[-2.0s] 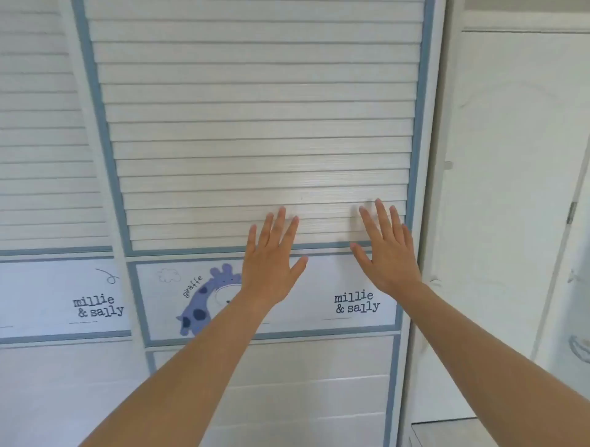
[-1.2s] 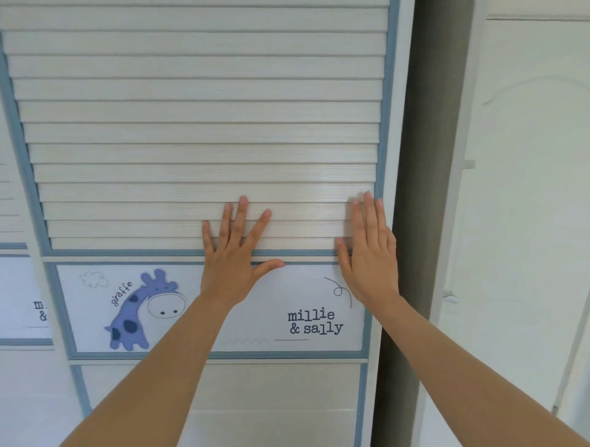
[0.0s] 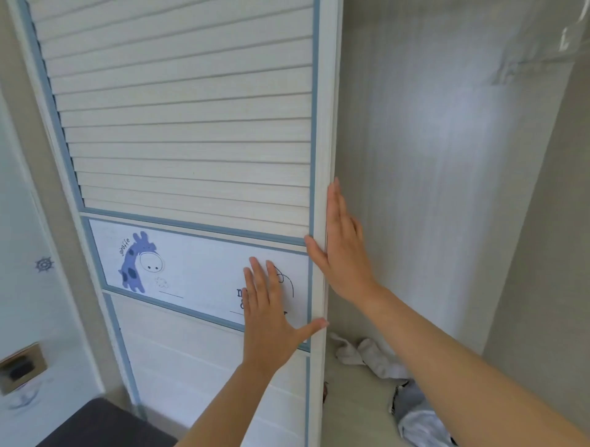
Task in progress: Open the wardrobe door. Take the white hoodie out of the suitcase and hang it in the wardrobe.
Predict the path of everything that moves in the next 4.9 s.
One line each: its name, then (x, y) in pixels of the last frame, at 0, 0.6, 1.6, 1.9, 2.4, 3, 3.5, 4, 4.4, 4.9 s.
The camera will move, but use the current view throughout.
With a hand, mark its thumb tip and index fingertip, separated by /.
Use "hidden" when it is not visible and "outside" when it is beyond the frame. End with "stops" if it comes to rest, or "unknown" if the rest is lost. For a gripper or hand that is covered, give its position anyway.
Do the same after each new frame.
white louvered sliding wardrobe door: (189, 194) (134, 199) outside stops
left hand: (327, 316)/(268, 262) (276, 305)/(235, 257) outside outside unknown
right hand: (307, 231)/(334, 184) (253, 239)/(271, 195) outside/(414, 446) outside unknown

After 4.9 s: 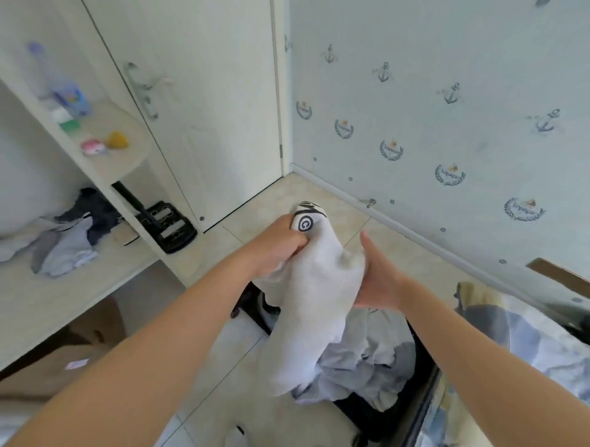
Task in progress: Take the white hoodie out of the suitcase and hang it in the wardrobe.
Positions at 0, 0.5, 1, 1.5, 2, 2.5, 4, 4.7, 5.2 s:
white sweatshirt with black logo: (312, 295) (201, 303) (96, 295) outside outside (22, 228) outside outside outside
left hand: (301, 244)/(310, 241) (106, 360)/(129, 347) outside outside outside outside unknown
right hand: (354, 235)/(326, 266) (199, 242)/(186, 226) (6, 209)/outside outside outside outside unknown

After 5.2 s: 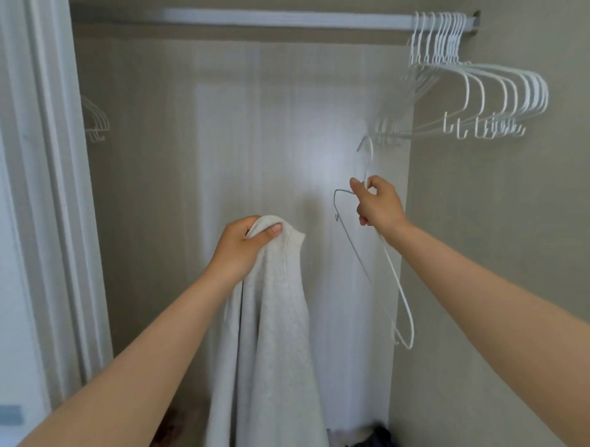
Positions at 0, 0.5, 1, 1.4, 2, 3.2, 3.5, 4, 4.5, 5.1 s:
white sweatshirt with black logo: (267, 341) outside outside outside outside outside outside outside outside outside
white wire hanger: (373, 249) (426, 388) outside outside outside outside outside (347, 420) (412, 372) (385, 399)
left hand: (277, 224)/(276, 233) (297, 299)/(297, 303) (299, 405)/(296, 411) outside outside outside outside outside/(288, 428) (284, 417)/(300, 424) outside
right hand: (354, 179)/(360, 193) (427, 323)/(412, 343) outside outside outside outside outside outside/(430, 414) (520, 388)/(551, 425) outside

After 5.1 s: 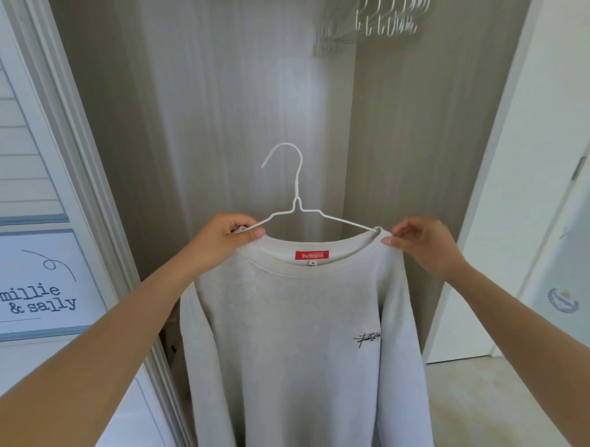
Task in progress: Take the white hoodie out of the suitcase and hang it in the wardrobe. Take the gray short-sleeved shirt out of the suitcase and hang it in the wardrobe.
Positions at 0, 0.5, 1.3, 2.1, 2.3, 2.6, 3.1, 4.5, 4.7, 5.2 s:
white sweatshirt with black logo: (309, 346) (298, 345) (311, 309) (214, 153) (183, 120) (160, 98) (168, 127) hidden hidden hidden
white wire hanger: (298, 217) (296, 207) (302, 175) outside outside outside outside hidden hidden hidden
left hand: (263, 230)/(264, 238) (263, 219)/(273, 224) (242, 187)/(245, 194) (180, 152)/(179, 129) (190, 174)/(178, 146) unknown
right hand: (384, 244)/(393, 236) (369, 216)/(367, 224) (359, 191)/(350, 205) outside/(187, 11) outside outside outside outside outside outside

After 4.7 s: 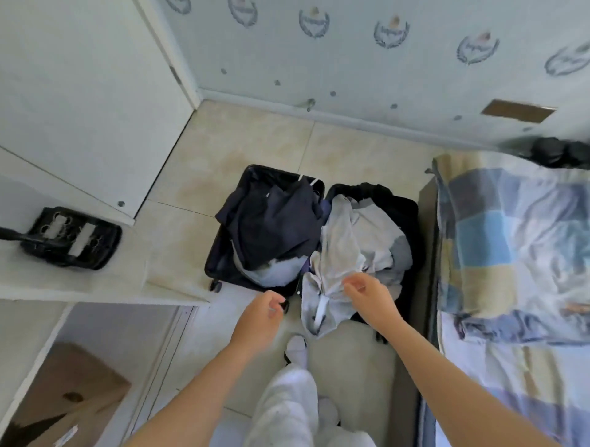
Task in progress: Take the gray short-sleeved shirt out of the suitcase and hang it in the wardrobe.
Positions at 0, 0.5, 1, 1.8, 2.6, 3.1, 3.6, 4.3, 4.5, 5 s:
gray short-sleeved shirt with black lettering: (339, 244) (339, 244) (344, 252) (339, 213) (220, 245) outside outside hidden hidden hidden
left hand: (278, 305)/(283, 300) (317, 296)/(319, 293) (311, 284)/(304, 274) (337, 267)/(320, 247) (4, 330)/(46, 299) outside outside unknown
right hand: (346, 285)/(342, 284) (366, 281)/(371, 278) (347, 276)/(353, 270) (368, 183)/(347, 193) (318, 147)/(303, 132) outside unknown

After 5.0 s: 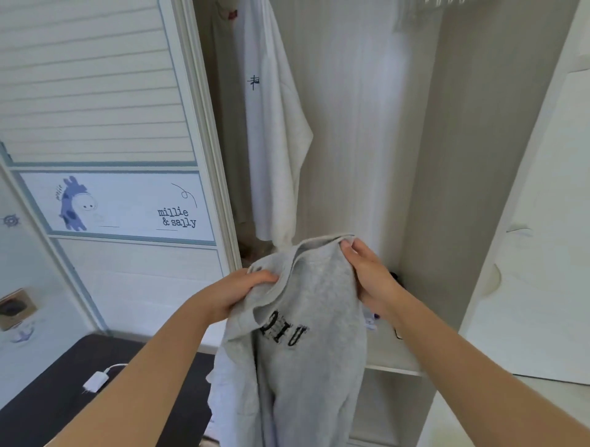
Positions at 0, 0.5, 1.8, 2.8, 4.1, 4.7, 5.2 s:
gray short-sleeved shirt with black lettering: (300, 346) (358, 313) (308, 175) (307, 138) (284, 238) (282, 305) (266, 319)
white wire hanger: hidden hidden outside outside (340, 191) (369, 255) (356, 288)
left hand: (284, 281)/(283, 288) (356, 374)/(333, 312) (316, 98)/(302, 108) (311, 75)/(305, 86) (301, 163)/(290, 174) (294, 224)/(274, 229) (279, 232)/(258, 239)
right hand: (339, 241)/(328, 244) (336, 196)/(342, 208) (372, 85)/(366, 90) outside (356, 173)/(350, 188) (380, 235)/(372, 238) (371, 265)/(363, 270)

